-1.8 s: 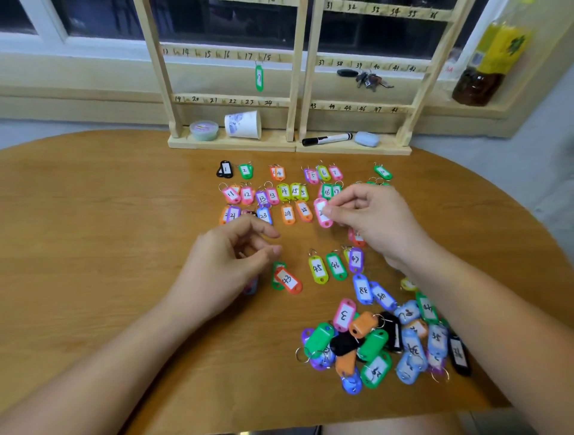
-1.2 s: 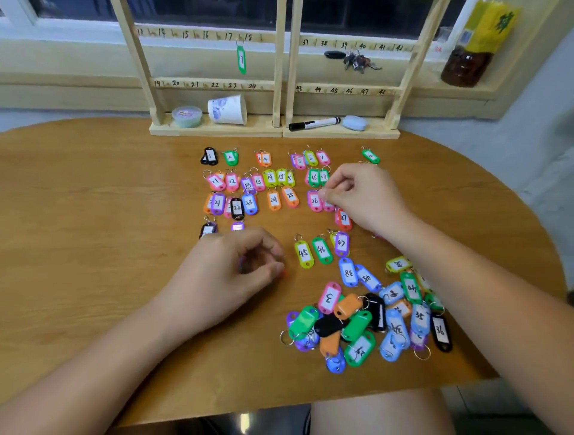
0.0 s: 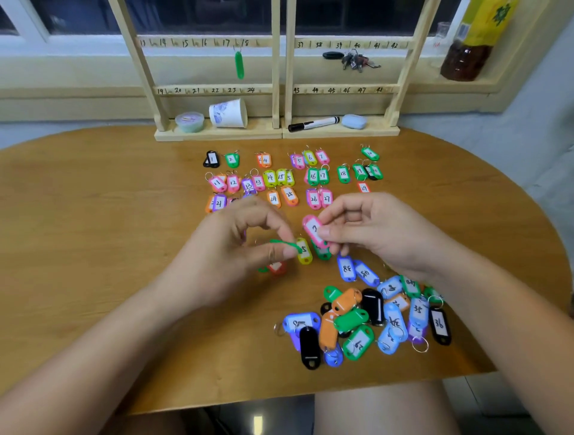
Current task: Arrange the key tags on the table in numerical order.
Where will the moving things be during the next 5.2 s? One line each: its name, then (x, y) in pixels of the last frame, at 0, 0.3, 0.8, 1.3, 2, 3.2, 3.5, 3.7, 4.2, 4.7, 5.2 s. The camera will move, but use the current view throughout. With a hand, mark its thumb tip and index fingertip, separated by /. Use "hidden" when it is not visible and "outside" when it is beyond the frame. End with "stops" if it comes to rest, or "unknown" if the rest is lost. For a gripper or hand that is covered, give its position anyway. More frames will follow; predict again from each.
pink key tag 3: (315, 231) (298, 205) (285, 193) (276, 204) (292, 190) (248, 149) (248, 157) (244, 163) stops
green key tag 9: (285, 244) (282, 218) (251, 177) (265, 198) (287, 172) (355, 153) stops
blue key tag 38: (346, 267) (346, 267) (346, 267) (346, 267) (346, 267) (346, 267) (346, 267) (346, 267) (346, 267) (346, 267) (339, 248)
blue key tag 45: (366, 274) (366, 274) (366, 274) (366, 274) (366, 274) (366, 274) (366, 274) (366, 274) (366, 274) (366, 274) (348, 267)
left hand: (293, 253)/(288, 246) (275, 219)/(269, 220) (251, 191)/(236, 182) (263, 211)/(251, 190) (277, 181)/(281, 175) (246, 140)/(240, 145) (249, 148)/(241, 151) (246, 152)/(238, 156) (252, 153)/(246, 148) (315, 266)/(312, 258) (338, 267)/(338, 247)
right hand: (324, 237)/(321, 227) (306, 211)/(306, 204) (293, 196)/(295, 191) (284, 202)/(283, 199) (300, 181)/(303, 186) (357, 144)/(361, 150) (337, 151)/(337, 157) (327, 161)/(327, 165) (340, 204)/(342, 208) (342, 265)/(365, 264) (345, 275)/(353, 261)

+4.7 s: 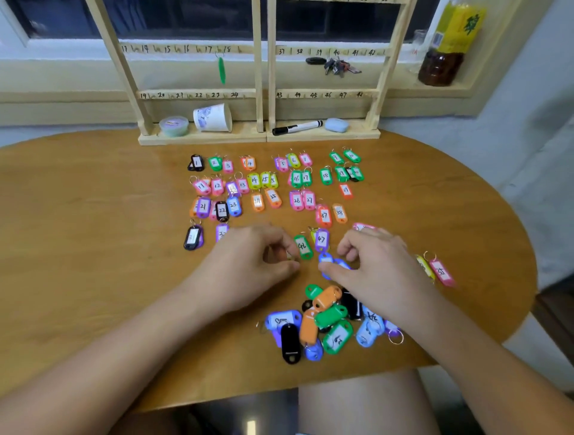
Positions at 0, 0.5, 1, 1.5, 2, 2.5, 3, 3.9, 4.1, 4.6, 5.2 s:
blue key tag 38: (326, 264) (318, 246) (310, 227) (301, 206) (294, 182) (284, 200) (292, 204) (260, 198) (261, 194) (263, 208) (269, 222)
blue key tag 45: (342, 265) (328, 265) (331, 261) (304, 180) (265, 185) (266, 184) (280, 200) (268, 204) (277, 208) (289, 235) (289, 247)
left hand: (296, 265)/(292, 258) (318, 265)/(318, 246) (332, 267)/(325, 260) (294, 197)/(292, 184) (252, 190)/(246, 189) (261, 198)/(260, 186) (276, 208)/(278, 212) (281, 215)/(275, 215) (263, 191)/(268, 216) (266, 203)/(258, 198) (264, 205)/(261, 212)
right hand: (322, 263)/(344, 262) (326, 273)/(333, 259) (331, 275)/(331, 253) (303, 192)/(304, 175) (297, 182)/(294, 175) (288, 198)/(288, 193) (293, 189)/(288, 184) (277, 202)/(278, 200) (282, 205)/(280, 192) (291, 231)/(293, 225) (279, 216)/(282, 218)

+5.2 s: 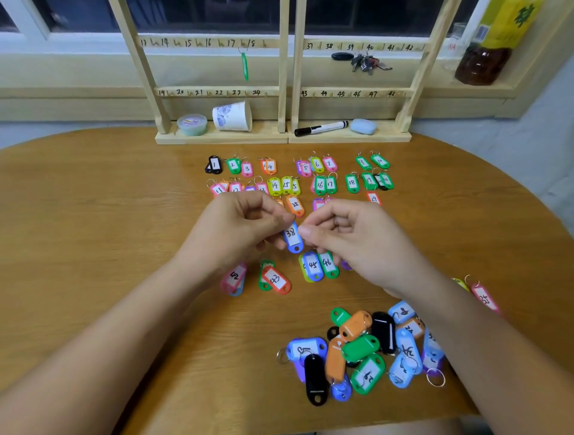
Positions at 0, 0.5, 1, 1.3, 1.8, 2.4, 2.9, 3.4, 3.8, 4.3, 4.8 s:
blue key tag 38: (293, 237) (334, 206) (376, 208) (370, 226) (374, 224) stops
yellow key tag 48: (408, 279) (408, 279) (408, 279) (408, 279) (408, 279) (418, 281) (410, 270) (322, 227) (271, 220) (263, 212) (200, 218)
yellow key tag 41: hidden (439, 294) (439, 294) (439, 294) (439, 294) (439, 282) (434, 269) (361, 229) (304, 209) (299, 213) (209, 266)
left hand: (288, 218)/(285, 224) (293, 221)/(293, 220) (294, 231)/(297, 231) (302, 240)/(304, 241) (392, 272)/(391, 265) (420, 281)/(410, 269) (406, 270)/(408, 263) (321, 232)/(329, 214) (266, 224)/(258, 193) (254, 200)/(261, 195) (191, 205)/(190, 202)
right hand: (305, 230)/(307, 232) (340, 206)/(344, 197) (378, 207)/(383, 201) (371, 220)/(381, 215) (441, 278)/(448, 269) (443, 289)/(449, 279) (446, 272)/(449, 273) (372, 219)/(375, 220) (313, 202)/(307, 184) (307, 204)/(306, 198) (209, 254)/(222, 236)

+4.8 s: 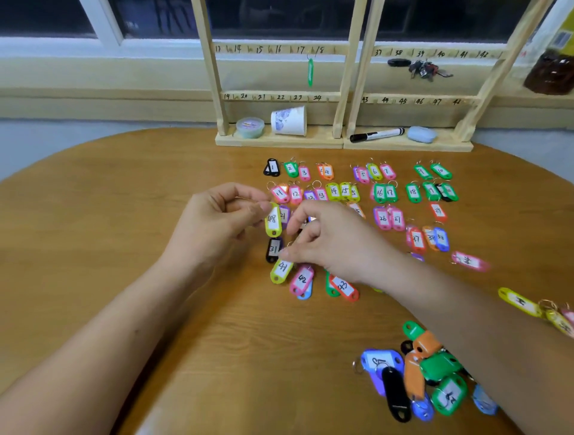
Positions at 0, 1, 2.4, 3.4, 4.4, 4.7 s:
yellow key tag 48: (273, 220) (426, 244) hidden hidden (447, 278) (447, 278)
yellow key tag 41: (283, 268) hidden (280, 283) stops
yellow key tag 41: (521, 302) hidden (527, 304) (521, 309) (477, 257) (480, 261)
yellow key tag 48: (561, 324) hidden outside outside (573, 301) (536, 275)
pink key tag: outside outside outside outside (556, 358) (556, 358)
left hand: (268, 207)/(266, 204) (343, 262)/(341, 259) (519, 303)/(520, 284) (521, 310)/(516, 298) (466, 252)/(474, 242) (457, 246)/(466, 245)
right hand: (281, 256)/(294, 239) (434, 249)/(438, 246) (567, 327)/outside (556, 329)/(564, 311) (545, 290)/(544, 281) (527, 280)/(521, 264)

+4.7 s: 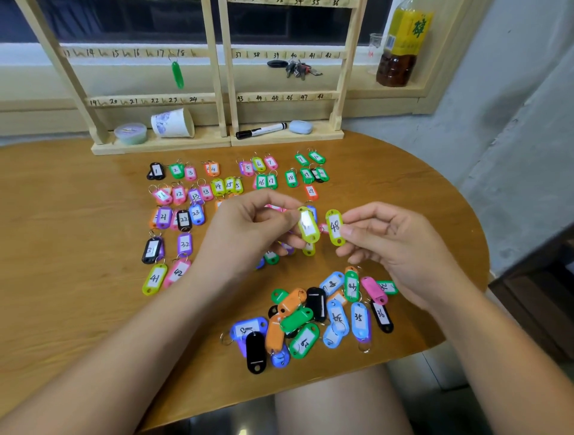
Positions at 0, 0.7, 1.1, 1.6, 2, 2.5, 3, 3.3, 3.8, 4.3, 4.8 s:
yellow key tag 41: (309, 224) (197, 222) (138, 267) (153, 275) (155, 276) stops
yellow key tag 48: (335, 227) (274, 224) (229, 233) (296, 224) (306, 245) (317, 243) stops
green key tag 40: (352, 285) (352, 285) (352, 285) (352, 285) (352, 285) (352, 286) (351, 286) (351, 285) (347, 232) (330, 233) (314, 234)
light blue key tag 40: (332, 283) (332, 283) (332, 283) (332, 283) (332, 283) (332, 283) (330, 279) (329, 276) (312, 242) (314, 249) (315, 245)
left hand: (292, 216)/(298, 214) (186, 214)/(192, 215) (137, 253)/(140, 254) (158, 261)/(150, 262) (172, 260)/(157, 260) (299, 269)/(295, 268) (334, 279)/(328, 271) (332, 277)/(328, 271) (316, 241)/(319, 241) (318, 249)/(299, 225) (320, 242)/(295, 211)
right hand: (345, 233)/(344, 222) (289, 232)/(292, 219) (253, 237)/(255, 227) (309, 224)/(313, 218) (318, 236)/(322, 236) (358, 289)/(344, 274) (354, 296)/(358, 283) (350, 291)/(352, 277) (347, 236)/(355, 231) (334, 238)/(338, 232) (323, 245)/(326, 242)

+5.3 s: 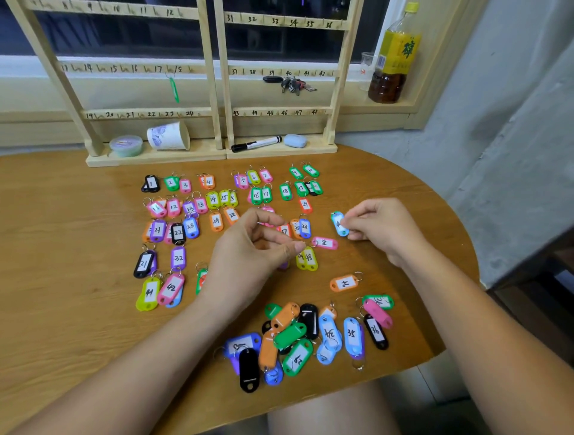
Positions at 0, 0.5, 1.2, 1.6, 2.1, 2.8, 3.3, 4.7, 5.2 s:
orange key tag 46: (344, 283) (344, 283) (353, 285) (350, 288) (318, 282) (269, 266) (271, 270) (165, 272) (197, 279)
pink key tag 44: (325, 243) (325, 243) (325, 243) (325, 243) (325, 243) (329, 248) (315, 239) (229, 272) hidden
left hand: (303, 245)/(283, 225) (293, 260)/(294, 250) (349, 285)/(342, 273) (340, 286)/(339, 277) (310, 280)/(320, 276) (264, 266)/(267, 243) (260, 263)/(266, 242) (180, 258)/(176, 245) (206, 256)/(204, 257)
right hand: (342, 223)/(345, 221) (351, 225)/(354, 227) (382, 295)/(382, 290) (373, 294)/(375, 284) (345, 252)/(349, 250) (336, 245)/(337, 245) (327, 255)/(324, 242) (236, 268)/(239, 272) (222, 274)/(223, 272)

